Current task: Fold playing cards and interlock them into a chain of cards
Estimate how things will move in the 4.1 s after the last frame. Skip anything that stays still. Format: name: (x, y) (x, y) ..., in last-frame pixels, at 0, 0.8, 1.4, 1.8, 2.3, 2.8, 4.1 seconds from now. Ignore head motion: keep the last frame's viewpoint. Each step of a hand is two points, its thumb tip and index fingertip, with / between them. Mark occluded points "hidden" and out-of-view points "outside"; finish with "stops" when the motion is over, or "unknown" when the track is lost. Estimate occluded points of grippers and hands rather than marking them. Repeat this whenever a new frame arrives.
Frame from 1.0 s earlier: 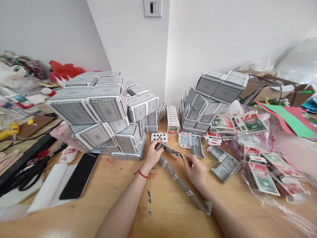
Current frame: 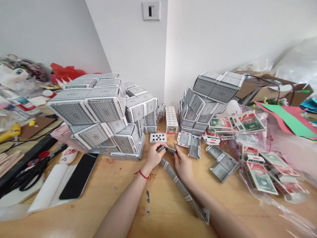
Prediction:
folded card panel with red diamonds: (189, 142) (189, 142) (189, 142) (189, 142) (188, 139) (183, 151) (189, 148)
left hand: (165, 150)/(167, 148) (165, 150)/(168, 147) (164, 150)/(168, 148) (165, 150)/(168, 148) (159, 144)/(166, 146) (159, 143)/(166, 145) (155, 146)/(164, 152)
right hand: (176, 155)/(174, 145) (175, 154)/(172, 154) (170, 156)/(170, 157) (172, 156)/(170, 156) (182, 150)/(183, 143) (190, 161)/(183, 156) (188, 174)/(181, 176)

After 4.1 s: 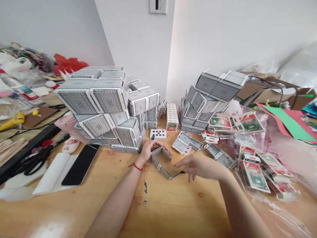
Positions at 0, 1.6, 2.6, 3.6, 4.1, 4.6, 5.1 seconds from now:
chain of interlocked playing cards: (168, 177) (159, 186) (162, 182) stops
folded card panel with red diamonds: (187, 143) (213, 135) (221, 155) stops
black-suit playing card: (158, 134) (158, 134) (158, 134) (169, 139) (175, 133) (173, 139) (173, 138)
spades playing card: hidden hidden hidden (157, 132) (160, 134) (167, 142) (169, 140)
left hand: (155, 140)/(163, 147) (159, 140)/(163, 147) (159, 139)/(162, 138) (162, 143)/(168, 141) (158, 140)/(162, 134) (160, 142)/(168, 142) (162, 141)/(163, 130)
right hand: (185, 168)/(178, 170) (239, 143)/(235, 139) (179, 135)/(179, 139) (175, 137)/(172, 140) (182, 136)/(183, 137) (177, 139)/(175, 140) (175, 140)/(174, 139)

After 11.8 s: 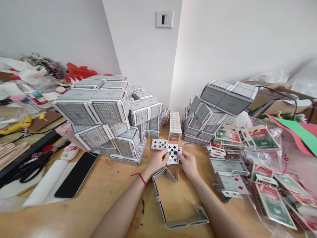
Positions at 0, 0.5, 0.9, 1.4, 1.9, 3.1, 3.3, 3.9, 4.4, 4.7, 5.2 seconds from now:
spades playing card: (172, 154) (172, 153) (171, 153) (172, 153) (172, 155) (170, 158) (171, 158) (170, 158) (171, 161) (169, 163) (169, 160)
left hand: (170, 155)/(165, 160) (169, 155)/(164, 161) (169, 154)/(165, 161) (169, 154)/(165, 162) (170, 155)/(167, 163) (166, 152)/(167, 152) (166, 152)/(168, 149) (167, 152)/(168, 150) (166, 153)/(168, 154) (166, 154)/(170, 155) (170, 152)/(171, 152)

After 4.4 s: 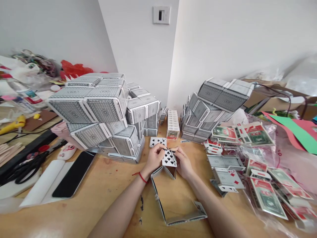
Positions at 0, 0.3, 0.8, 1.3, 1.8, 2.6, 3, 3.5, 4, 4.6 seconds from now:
spades playing card: (169, 158) (167, 161) (167, 157) (167, 158) (167, 158) (169, 151) (170, 152) (171, 147) (169, 152) (169, 158)
left hand: (164, 151)/(166, 151) (164, 152)/(168, 153) (168, 150)/(169, 150) (167, 151)/(168, 153) (166, 149)/(166, 156) (172, 157)/(169, 150) (170, 155)/(170, 152) (169, 151)/(169, 149) (168, 153)/(168, 151) (166, 151)/(169, 148)
right hand: (174, 153)/(173, 152) (173, 151)/(171, 155) (171, 152)/(169, 153) (169, 154)/(168, 157) (169, 154)/(168, 156) (176, 150)/(174, 151) (176, 151)/(174, 150) (176, 150)/(177, 144) (176, 150)/(175, 148) (172, 152)/(170, 153)

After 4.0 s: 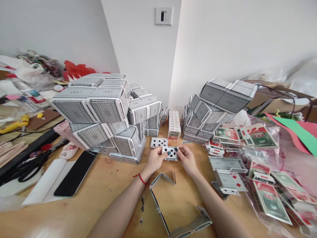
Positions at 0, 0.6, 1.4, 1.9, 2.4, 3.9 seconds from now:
spades playing card: (170, 153) (170, 159) (168, 155) (167, 158) stops
left hand: (169, 154)/(169, 152) (167, 151)/(170, 149) (163, 150)/(166, 149) (163, 151)/(165, 152) (166, 152)/(166, 154) (167, 151)/(167, 158)
right hand: (177, 151)/(176, 149) (173, 153)/(171, 153) (173, 152)/(172, 151) (172, 154)/(172, 154) (170, 155)/(166, 161) (169, 156)/(167, 160)

